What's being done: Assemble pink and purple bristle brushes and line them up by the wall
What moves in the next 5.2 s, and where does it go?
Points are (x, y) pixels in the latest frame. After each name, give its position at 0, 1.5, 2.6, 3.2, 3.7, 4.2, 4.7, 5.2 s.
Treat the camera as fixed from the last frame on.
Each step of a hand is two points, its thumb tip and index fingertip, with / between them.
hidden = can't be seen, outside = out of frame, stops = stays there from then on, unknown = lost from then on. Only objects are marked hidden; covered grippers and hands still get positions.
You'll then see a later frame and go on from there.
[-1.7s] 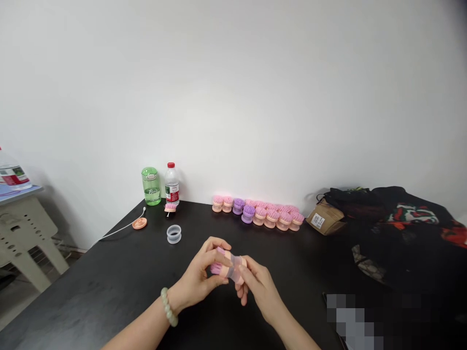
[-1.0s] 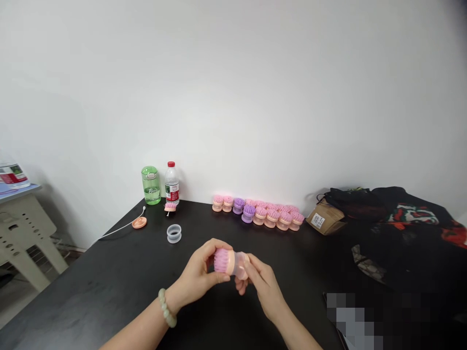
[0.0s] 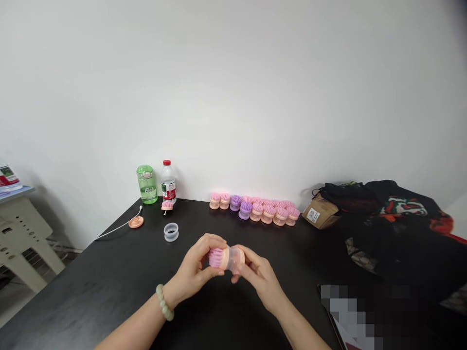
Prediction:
pink bristle brush: (227, 259) (226, 259) (226, 258) (225, 257) (222, 251) (227, 257) (227, 256) (234, 262)
left hand: (227, 270)/(228, 251) (221, 253)/(227, 252) (224, 257)/(223, 251) (224, 254)/(223, 251) (225, 255)/(218, 243) (231, 267)/(226, 247) (233, 267)/(226, 247) (227, 269)/(237, 264)
right hand: (235, 261)/(230, 255) (232, 273)/(235, 239) (235, 268)/(241, 238) (235, 265)/(239, 242) (232, 260)/(233, 236) (240, 244)/(231, 259) (233, 260)/(229, 245) (239, 250)/(235, 266)

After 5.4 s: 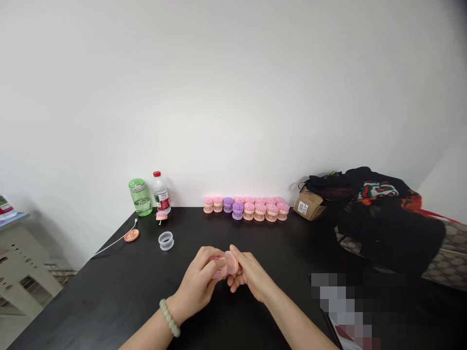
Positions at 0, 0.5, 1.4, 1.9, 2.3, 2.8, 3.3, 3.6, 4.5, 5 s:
pink bristle brush: (225, 264) (212, 237) (221, 249) (224, 232) (236, 241) (229, 252) (228, 252) (228, 250) (227, 254) (221, 224)
left hand: (220, 271)/(230, 268) (216, 239)/(210, 234) (223, 260)/(217, 237) (224, 234)/(222, 224) (236, 247)/(229, 232) (221, 259)/(223, 248) (220, 273)/(224, 256) (218, 270)/(229, 259) (225, 274)/(220, 250) (186, 261)/(190, 241)
right hand: (229, 244)/(223, 269) (227, 254)/(228, 247) (226, 266)/(227, 245) (232, 257)/(236, 234) (227, 255)/(231, 238) (234, 265)/(238, 236) (232, 262)/(235, 246) (230, 254)/(233, 245) (229, 266)/(233, 246) (226, 224)/(222, 217)

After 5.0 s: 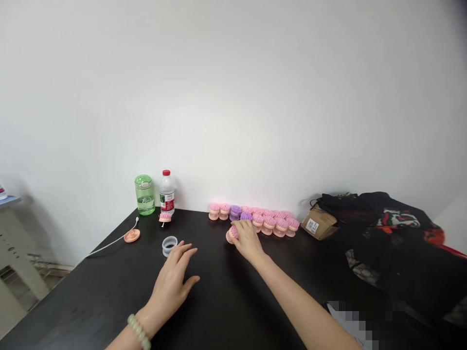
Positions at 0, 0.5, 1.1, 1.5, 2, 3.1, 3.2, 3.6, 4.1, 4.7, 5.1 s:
pink bristle brush: (233, 234) (229, 219) (232, 222) stops
pink bristle brush head: (165, 218) (165, 218) (165, 218) (173, 229) (188, 251) (220, 292) (221, 293) (226, 311) (226, 314) (223, 332) (225, 309)
clear plastic brush body: (169, 245) (169, 245) (169, 245) (169, 245) (169, 245) (201, 292) (203, 294) (205, 311) (206, 310) (202, 322) (206, 303)
left hand: (192, 271)/(199, 250) (174, 252)/(173, 233) (153, 221)/(152, 216) unknown
right hand: (234, 234)/(231, 226) (227, 223)/(225, 212) (207, 313)/(200, 288) (207, 313)/(200, 286) (210, 304)/(203, 281) (215, 304)/(219, 272) (215, 308)/(219, 275) (221, 334)/(221, 292) (218, 333)/(219, 300) (226, 323)/(214, 322) (217, 334)/(221, 297)

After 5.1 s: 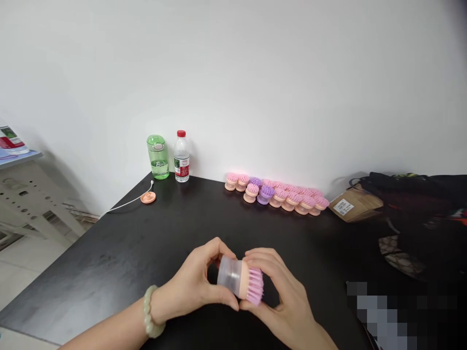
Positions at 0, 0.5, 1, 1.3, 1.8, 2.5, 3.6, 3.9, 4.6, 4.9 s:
pink bristle brush head: (252, 283) (257, 282) (258, 283) (246, 272) (208, 245) (203, 237) (230, 254) (230, 256) (230, 255) (230, 268)
clear plastic brush body: (230, 274) (233, 277) (235, 280) (232, 267) (204, 259) (224, 242) (242, 254) (243, 255) (242, 260) (241, 267)
round peach cap: (148, 197) (148, 197) (148, 197) (148, 197) (148, 197) hidden (255, 255) (255, 255) (256, 262) (258, 271)
left hand: (246, 311)/(235, 268) (247, 307)/(239, 264) (245, 316)/(243, 270) (245, 287)/(244, 262) (220, 278)/(210, 232) (217, 252)/(208, 221) (250, 272)/(234, 245) (251, 275)/(234, 248) (246, 262)/(236, 259) (241, 251)/(236, 265)
right hand: (243, 307)/(247, 271) (245, 300)/(249, 267) (245, 299)/(251, 270) (240, 279)/(243, 264) (187, 230)/(184, 216) (188, 234)/(194, 224) (262, 248)/(248, 240) (254, 262)/(248, 239) (251, 274)/(250, 244) (255, 279)/(251, 258)

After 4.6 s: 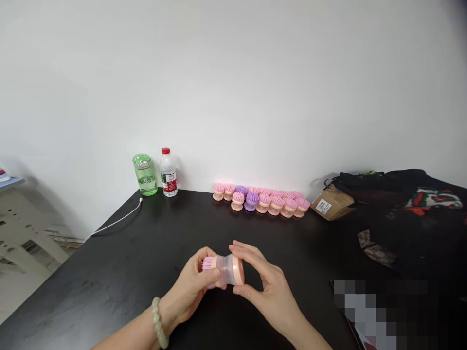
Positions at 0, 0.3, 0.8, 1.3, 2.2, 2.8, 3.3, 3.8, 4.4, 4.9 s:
pink bristle brush head: (210, 266) (210, 280) (209, 284) (212, 267) (216, 276) (219, 268) (218, 266) (220, 268) (223, 206) (227, 194)
clear plastic brush body: (226, 270) (226, 278) (224, 278) (228, 270) (232, 277) (235, 270) (232, 269) (234, 269) (222, 214) (226, 200)
round peach cap: (238, 270) (238, 279) (237, 280) (239, 269) (242, 276) (245, 268) (243, 268) (238, 270) (221, 217) (226, 204)
left hand: (224, 271)/(219, 269) (219, 261)/(219, 275) (219, 257)/(222, 277) (229, 289)/(221, 258) (224, 286)/(230, 274) (228, 280)/(228, 261) (227, 272)/(225, 265) (220, 275)/(222, 254) (209, 261)/(213, 237) (207, 258)/(214, 240)
right hand: (233, 283)/(230, 253) (236, 288)/(228, 266) (240, 280)/(226, 268) (233, 284)/(233, 256) (231, 270)/(236, 282) (239, 273)/(239, 269) (239, 279)/(241, 268) (229, 283)/(221, 257) (221, 214)/(226, 211) (222, 214)/(224, 209)

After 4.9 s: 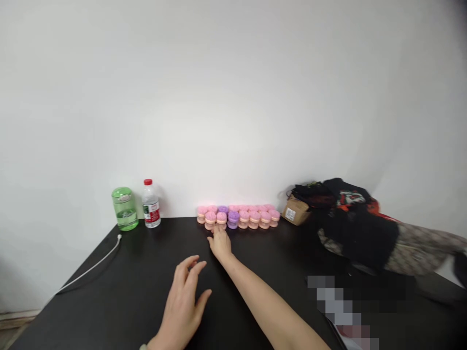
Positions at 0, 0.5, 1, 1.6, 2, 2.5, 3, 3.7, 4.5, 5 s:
smartphone: (338, 313) (338, 313) (353, 330) (339, 304) (332, 291) stops
pink bristle brush: (274, 219) (274, 219) (274, 219) (274, 219) (274, 219) (270, 227) (263, 238) (220, 282) (219, 286) (223, 287)
left hand: (200, 286)/(205, 265) (201, 274)/(194, 256) (196, 273)/(188, 255) (194, 271)/(186, 253) (196, 276)/(191, 257) (194, 276)/(192, 260) (208, 289)/(205, 265) (219, 293)/(214, 279) (221, 298)/(215, 281) (226, 296)/(218, 283)
right hand: (209, 238)/(211, 232) outside/(300, 322) outside (342, 330)/(349, 318) (326, 288)/(327, 275) unknown

